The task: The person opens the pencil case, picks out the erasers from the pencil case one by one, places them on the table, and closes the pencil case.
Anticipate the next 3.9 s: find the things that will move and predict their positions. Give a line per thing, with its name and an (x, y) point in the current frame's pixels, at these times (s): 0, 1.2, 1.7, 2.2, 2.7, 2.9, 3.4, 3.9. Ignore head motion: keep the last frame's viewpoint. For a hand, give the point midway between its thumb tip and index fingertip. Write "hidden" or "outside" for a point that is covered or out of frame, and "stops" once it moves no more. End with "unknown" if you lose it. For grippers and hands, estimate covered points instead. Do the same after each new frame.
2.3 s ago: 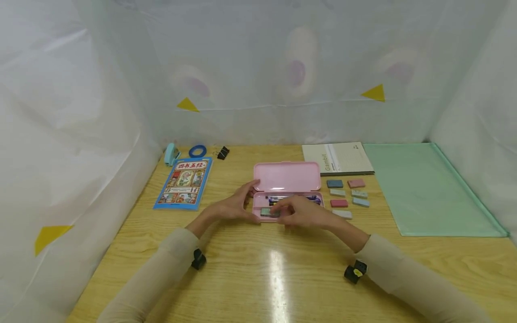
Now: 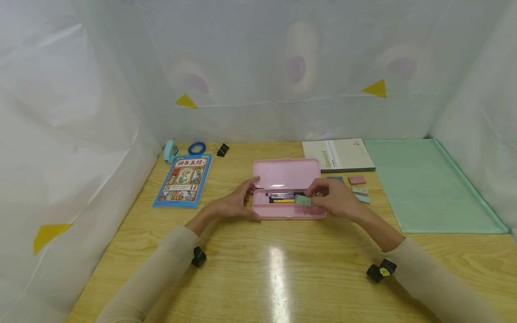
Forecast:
pink pencil case: (288, 189) (288, 189) (288, 189) (288, 189) (289, 189) (289, 190) (289, 202) (289, 203)
green patterned eraser: (304, 200) (366, 212) stops
right hand: (313, 199) (374, 206) (360, 189) (327, 163) (328, 158) (328, 158) (308, 193) (295, 208)

